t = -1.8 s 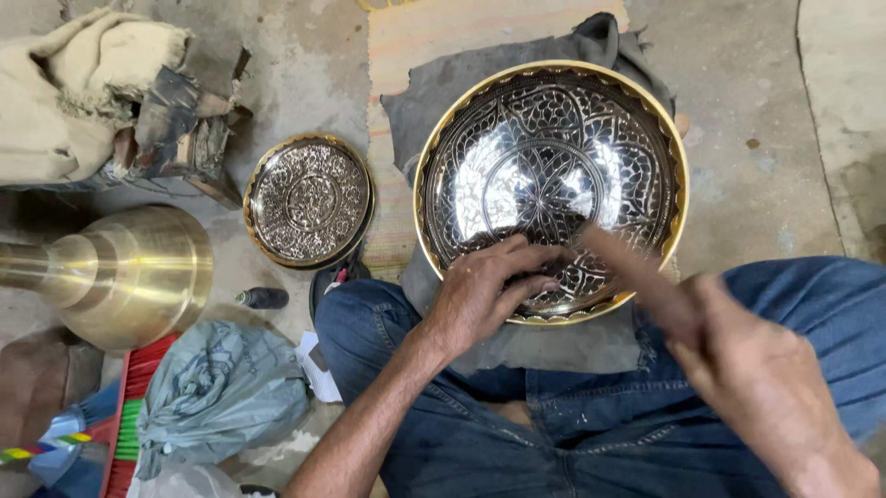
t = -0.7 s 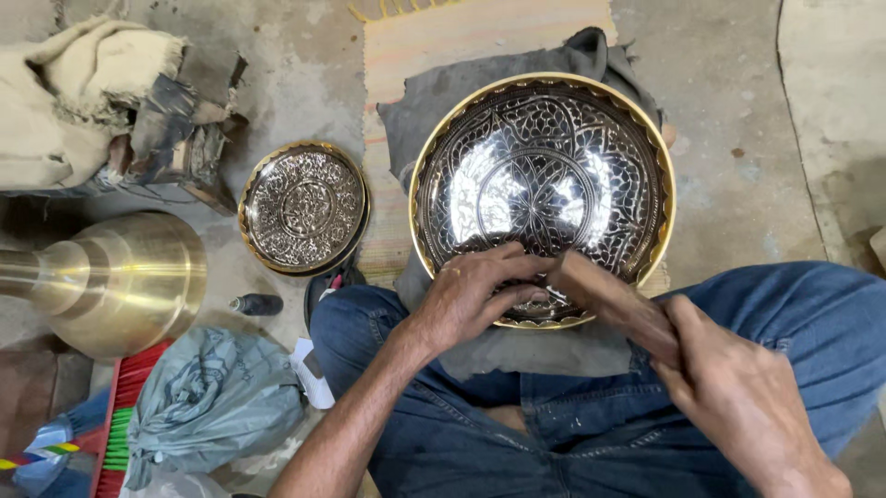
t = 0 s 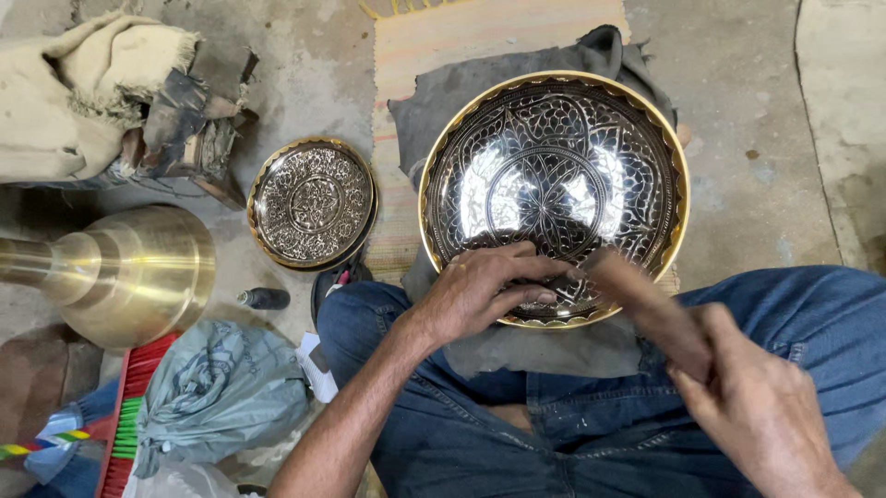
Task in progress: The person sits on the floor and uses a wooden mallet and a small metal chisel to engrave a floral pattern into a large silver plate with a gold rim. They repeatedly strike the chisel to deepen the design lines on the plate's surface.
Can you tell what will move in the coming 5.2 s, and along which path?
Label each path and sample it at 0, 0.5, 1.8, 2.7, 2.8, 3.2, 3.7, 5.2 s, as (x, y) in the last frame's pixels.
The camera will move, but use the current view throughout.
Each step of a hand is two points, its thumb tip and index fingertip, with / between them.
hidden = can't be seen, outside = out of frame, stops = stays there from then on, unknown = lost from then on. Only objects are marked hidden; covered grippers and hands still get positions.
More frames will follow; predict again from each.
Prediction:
large engraved silver plate with gold rim: (554, 199) (554, 199) (542, 173) (526, 198) stops
wooden mallet stick: (667, 325) (701, 297) (729, 136) (674, 265) (674, 268) (678, 247) (678, 222) (671, 229)
small metal chisel: (568, 277) (550, 250) hidden (548, 245) (555, 247) (550, 252) stops
left hand: (549, 302)/(568, 270) (537, 274)/(555, 247) (433, 241)/(431, 254) (560, 266)/(551, 238) (563, 272)/(552, 238) (559, 270)/(551, 243) stops
right hand: (676, 369)/(698, 335) (679, 338)/(716, 303) (685, 175)/(722, 162) (665, 299)/(679, 232) (666, 304)/(684, 239) (684, 275)/(676, 221) (682, 238)/(694, 211) (677, 246)/(685, 210)

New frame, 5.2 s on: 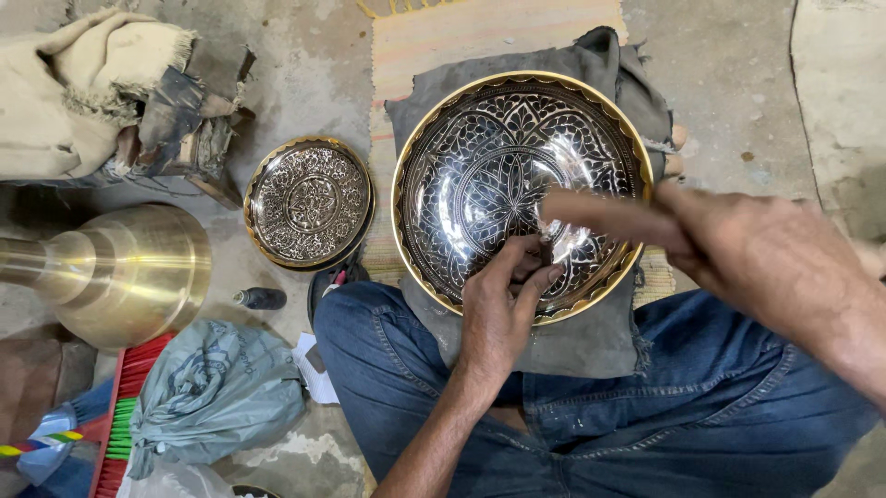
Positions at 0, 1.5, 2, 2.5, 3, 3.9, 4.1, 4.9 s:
wooden mallet stick: (667, 230) (668, 246) (670, 251) (667, 243) (672, 271) (665, 266) (681, 239) (701, 211)
small metal chisel: (545, 253) (545, 255) (546, 256) (545, 256) (547, 257) (547, 258) (550, 259) (571, 241)
left hand: (555, 271)/(544, 249) (551, 275)/(544, 243) (547, 274)/(544, 240) (547, 277)/(544, 243) (550, 279)/(545, 243) (551, 279)/(546, 241) (548, 281)/(552, 250) (586, 261)/(574, 232)
right hand: (673, 247)/(682, 211) (674, 264)/(685, 228) (672, 270)/(687, 240) (665, 279)/(685, 246) (677, 284)/(687, 256) (667, 287)/(681, 251) (636, 257)/(681, 225) (660, 236)/(693, 188)

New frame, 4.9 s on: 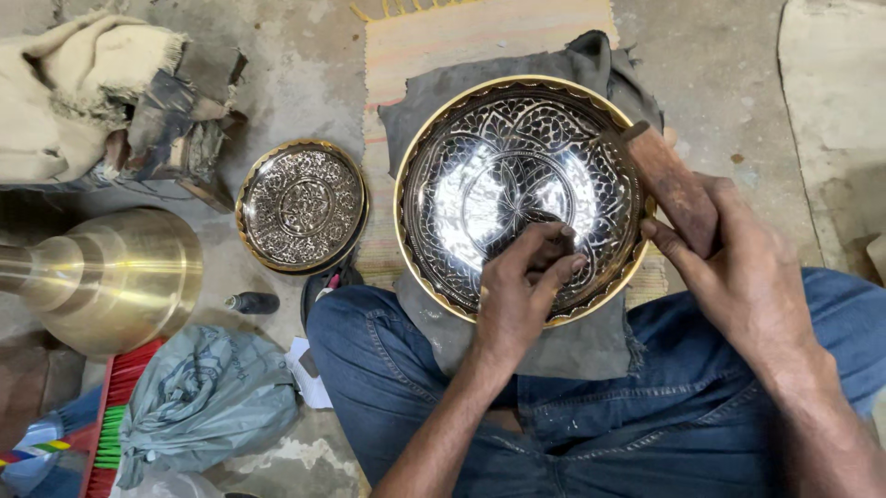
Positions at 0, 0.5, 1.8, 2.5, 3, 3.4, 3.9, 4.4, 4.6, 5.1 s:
wooden mallet stick: (692, 213) (695, 233) (727, 181) (691, 233) (687, 229) (696, 238) (675, 264) (676, 276) stops
left hand: (579, 263)/(568, 234) (574, 265)/(567, 235) (574, 264)/(569, 242) (573, 267)/(569, 241) (570, 266)/(569, 235) (570, 270)/(570, 237) (570, 271)/(572, 246) stops
right hand: (652, 238)/(684, 191) (696, 251)/(684, 199) (697, 221)/(724, 197) (694, 255)/(700, 233) (684, 268)/(702, 238) (689, 275)/(699, 249) (683, 282)/(699, 246) (671, 290)/(683, 252) (667, 281)/(684, 254) (657, 290)/(678, 260)

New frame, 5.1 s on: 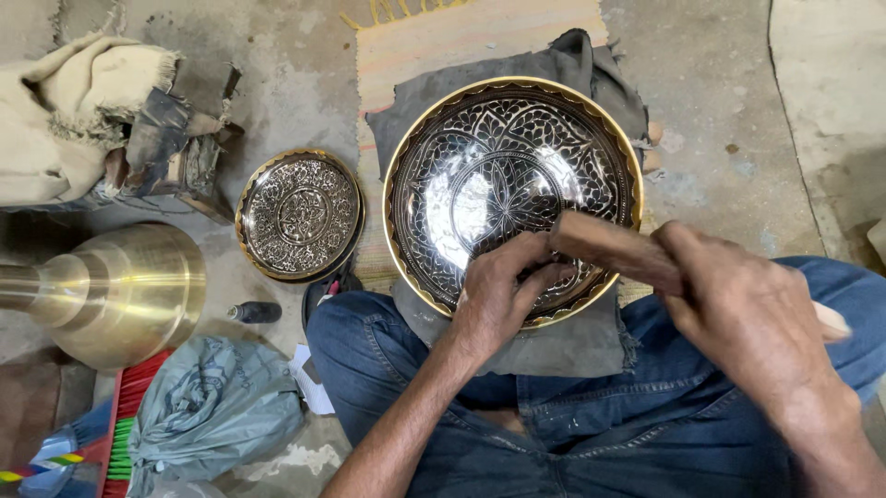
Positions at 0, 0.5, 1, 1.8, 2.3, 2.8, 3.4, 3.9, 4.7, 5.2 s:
wooden mallet stick: (667, 270) (671, 284) (666, 261) (660, 289) (662, 283) (680, 289) (664, 294) (650, 242) (647, 215) (636, 210)
small metal chisel: (556, 256) (560, 255) (566, 255) (561, 261) (565, 261) (571, 266) (564, 267) (519, 257) stops
left hand: (563, 271)/(564, 249) (568, 271)/(570, 242) (566, 274)/(571, 246) (566, 282)/(565, 258) (564, 280)/(570, 251) (562, 287)/(572, 255) (559, 288)/(572, 260) (531, 269)/(519, 251) stops
right hand: (654, 284)/(674, 254) (659, 304)/(680, 262) (670, 290)/(704, 252) (660, 313)/(675, 271) (660, 311)/(679, 271) (662, 329)/(684, 281) (667, 330)/(684, 280) (649, 260)/(632, 201) (634, 233)/(648, 201) (645, 228)/(651, 207)

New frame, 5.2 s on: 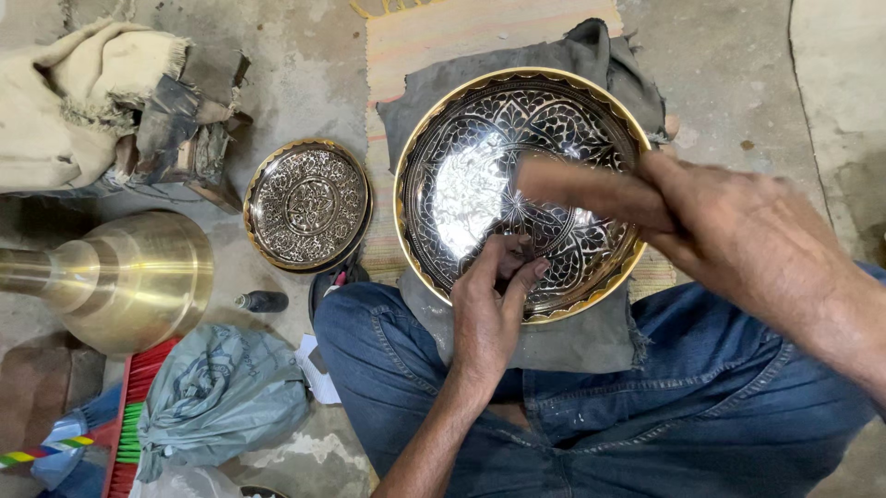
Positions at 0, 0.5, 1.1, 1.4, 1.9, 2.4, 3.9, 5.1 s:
wooden mallet stick: (648, 206) (660, 226) (641, 204) (667, 235) (650, 241) (644, 251) (656, 250) (635, 234)
right hand: (656, 225)/(662, 203) (648, 236)/(652, 202) (656, 239)/(655, 199) (653, 238)/(664, 208) (650, 254)/(657, 219) (642, 267)/(644, 224) (649, 261)/(658, 231) (639, 260)/(650, 221)

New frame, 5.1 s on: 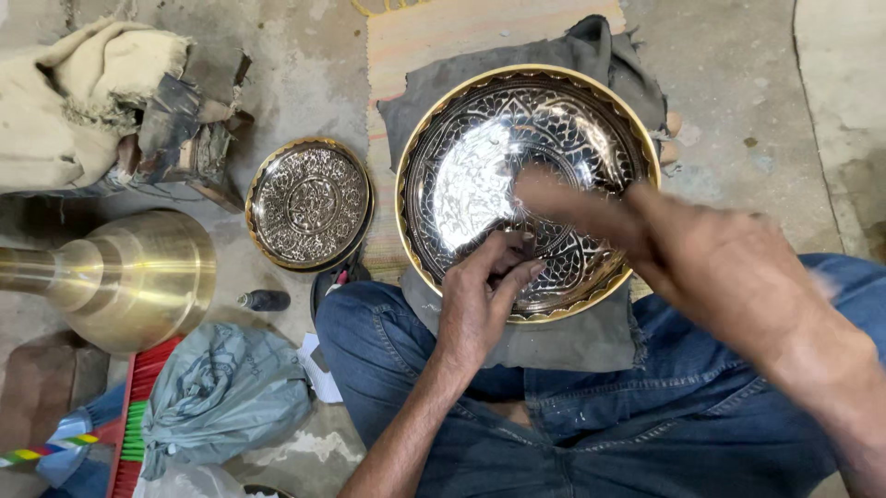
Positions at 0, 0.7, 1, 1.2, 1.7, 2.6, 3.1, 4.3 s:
wooden mallet stick: (637, 232) (648, 257) (647, 196) (673, 205) (649, 229) (651, 266) (649, 248) (666, 270)
small metal chisel: (529, 248) (522, 258) (531, 247) (530, 248) (533, 248) (529, 254) (534, 252) (548, 244)
left hand: (535, 270)/(526, 249) (535, 267)/(528, 248) (537, 269)/(527, 244) (539, 266)/(526, 238) (537, 269)/(527, 237) (538, 270)/(525, 236) (538, 272)/(532, 239) (547, 260)/(547, 225)
right hand: (641, 258)/(652, 219) (645, 263)/(654, 229) (651, 259)/(665, 220) (649, 256)/(666, 204) (652, 270)/(656, 220) (654, 288)/(658, 244) (660, 295)/(664, 247) (669, 301)/(670, 242)

